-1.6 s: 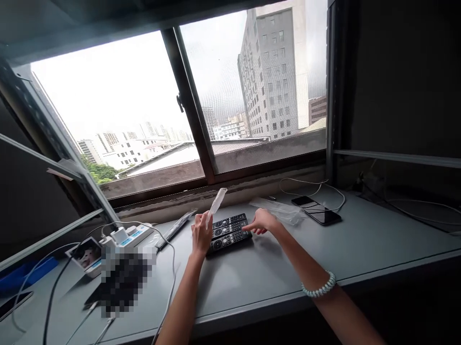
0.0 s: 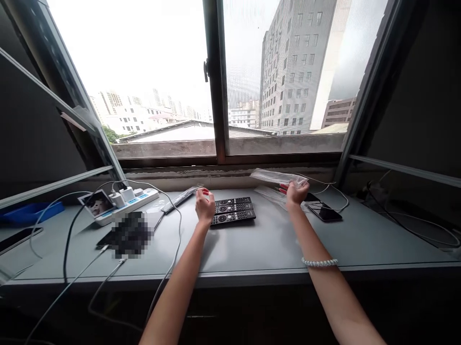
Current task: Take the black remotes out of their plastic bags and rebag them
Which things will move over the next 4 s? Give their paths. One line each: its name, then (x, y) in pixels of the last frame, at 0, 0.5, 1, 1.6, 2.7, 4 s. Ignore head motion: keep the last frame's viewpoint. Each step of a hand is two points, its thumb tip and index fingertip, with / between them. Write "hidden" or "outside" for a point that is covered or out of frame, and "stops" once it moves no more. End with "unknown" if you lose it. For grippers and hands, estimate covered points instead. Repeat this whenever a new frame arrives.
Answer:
black remote control: (179, 201) (179, 201) (179, 201) (179, 201) (176, 203) (200, 199)
clear plastic bag: (278, 178) (280, 189) (277, 201) (277, 199) (283, 199) (282, 205)
clear plastic bag: (181, 198) (181, 198) (181, 198) (181, 198) (181, 200) (207, 196)
left hand: (209, 193)/(208, 191) (211, 199)/(211, 196) (201, 200)/(203, 198) (195, 201)/(196, 194) (196, 195)/(185, 193) (210, 198)/(212, 189)
right hand: (291, 182)/(300, 177) (294, 188)/(307, 177) (268, 196)/(271, 190) (272, 196)/(270, 198) (266, 194)/(263, 193) (260, 191)/(261, 191)

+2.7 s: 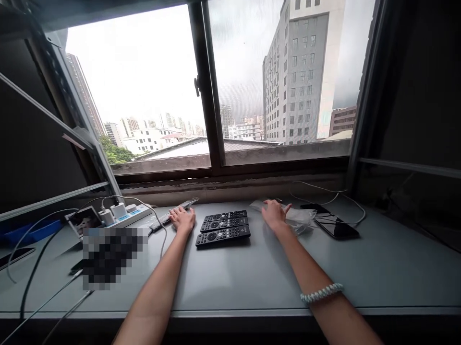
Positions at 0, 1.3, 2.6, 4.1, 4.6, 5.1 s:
black remote control: (167, 219) (192, 214) (217, 212) (221, 208) (249, 199) (247, 207)
clear plastic bag: (282, 213) (275, 224) stops
clear plastic bag: (173, 216) (198, 211) (221, 212) (221, 209) (224, 208) (225, 212)
left hand: (190, 210)/(179, 208) (203, 213)/(205, 203) (232, 217)/(237, 201) (221, 213)/(233, 200) (226, 215)/(224, 207) (227, 239)/(218, 214)
right hand: (265, 208)/(262, 206) (256, 203)/(258, 204) (242, 205)/(241, 209) (245, 208)/(245, 211) (277, 190)/(271, 194) unknown

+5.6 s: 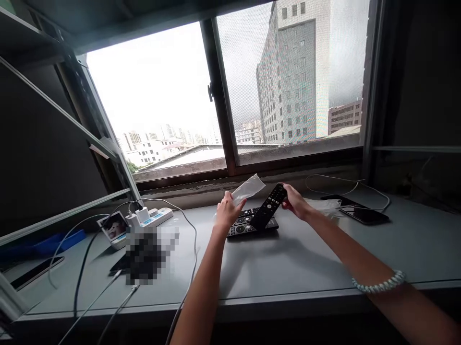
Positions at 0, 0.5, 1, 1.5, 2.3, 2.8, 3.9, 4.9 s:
black remote control: (249, 229) (249, 229) (249, 229) (249, 229) (249, 229) (249, 229) (249, 229) (266, 227)
black remote control: (269, 207) (251, 226) (255, 241) (256, 241) (257, 240) (261, 237) stops
clear plastic bag: (245, 191) (238, 192) (240, 186) (235, 182) (252, 190) (266, 191) (264, 190) (284, 198)
left hand: (245, 200)/(235, 200) (236, 199)/(230, 202) (235, 195)/(232, 199) (229, 192)/(228, 196) (247, 199)/(243, 201) unknown
right hand: (284, 186)/(278, 187) (263, 214)/(261, 206) (269, 246)/(262, 232) (269, 248)/(266, 235) (266, 242)/(264, 227) (269, 192)/(269, 195) (273, 193)/(271, 188) unknown

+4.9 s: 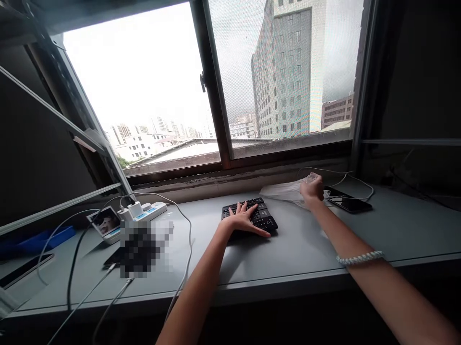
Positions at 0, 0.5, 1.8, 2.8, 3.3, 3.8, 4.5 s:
black remote control: (258, 217) (250, 212) (200, 219) (197, 214) stops
black remote control: (254, 226) (246, 218) (212, 218) (208, 214) (247, 199) (270, 185) (268, 183)
black remote control: (249, 210) (239, 206) (193, 215) stops
black remote control: (243, 204) (234, 202) (188, 213) stops
clear plastic bag: (276, 191) (284, 194) (257, 212) (241, 223) (248, 220) stops
left hand: (268, 238)/(256, 205) (263, 224)/(249, 202) (228, 208)/(217, 204) (223, 208)/(216, 203) (259, 207)/(258, 192) (218, 204)/(209, 204) (260, 210)/(255, 200)

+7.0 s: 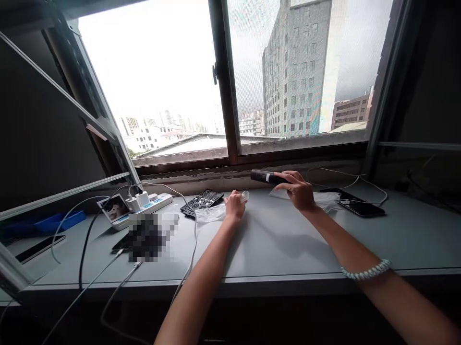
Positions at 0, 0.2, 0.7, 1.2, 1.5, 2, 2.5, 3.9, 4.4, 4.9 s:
black remote control: (273, 178) (267, 179) (274, 174) (274, 187) (274, 190) (262, 199) (256, 203) (251, 196) (246, 203) (245, 209)
clear plastic bag: (220, 210) (220, 210) (222, 208) (223, 206) (225, 214) (226, 214) (227, 214) (250, 196) (253, 201) (250, 207)
left hand: (244, 200)/(244, 204) (246, 203)/(244, 202) (248, 197)/(246, 196) (249, 198)/(251, 190) (258, 203)/(256, 198) (260, 206)/(257, 200) (267, 204)/(261, 196) (257, 201)/(252, 186) (262, 205)/(260, 188) (267, 206)/(256, 192)
right hand: (288, 185)/(274, 190) (285, 186)/(272, 191) (287, 174)/(288, 170) (297, 176)/(292, 175) (296, 176)/(289, 174) (275, 185)/(271, 186) (266, 193)/(256, 191) (272, 190)/(272, 189) (268, 197)/(266, 198) (279, 190)/(275, 189)

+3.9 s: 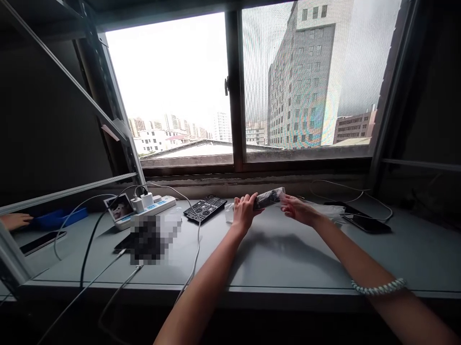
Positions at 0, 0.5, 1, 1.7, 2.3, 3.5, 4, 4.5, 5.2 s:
black remote control: (209, 210) hidden hidden hidden hidden (276, 204) (289, 194) (284, 192) (278, 191)
black remote control: (256, 203) (251, 210) (250, 217) (252, 213) (247, 204) stops
clear plastic bag: (319, 209) (319, 209) (319, 209) (311, 206) (309, 206) (283, 223) (272, 224) (248, 219) (240, 213)
clear plastic bag: (256, 203) (258, 209) (255, 214) (254, 213) (251, 204) stops
left hand: (262, 209)/(258, 194) (267, 213)/(266, 196) (272, 214)/(261, 200) (273, 216)/(257, 207) (252, 202)/(245, 196) (283, 210)/(281, 194) (294, 236)/(289, 225) (268, 218)/(264, 212) (251, 214)/(250, 213)
right hand: (278, 199)/(278, 198) (273, 205)/(271, 206) (285, 199)/(280, 198) (285, 208)/(282, 206) (303, 205)/(298, 205) (283, 188)/(278, 193) (308, 190)/(305, 195) (298, 189)/(299, 194) (288, 186)/(287, 187)

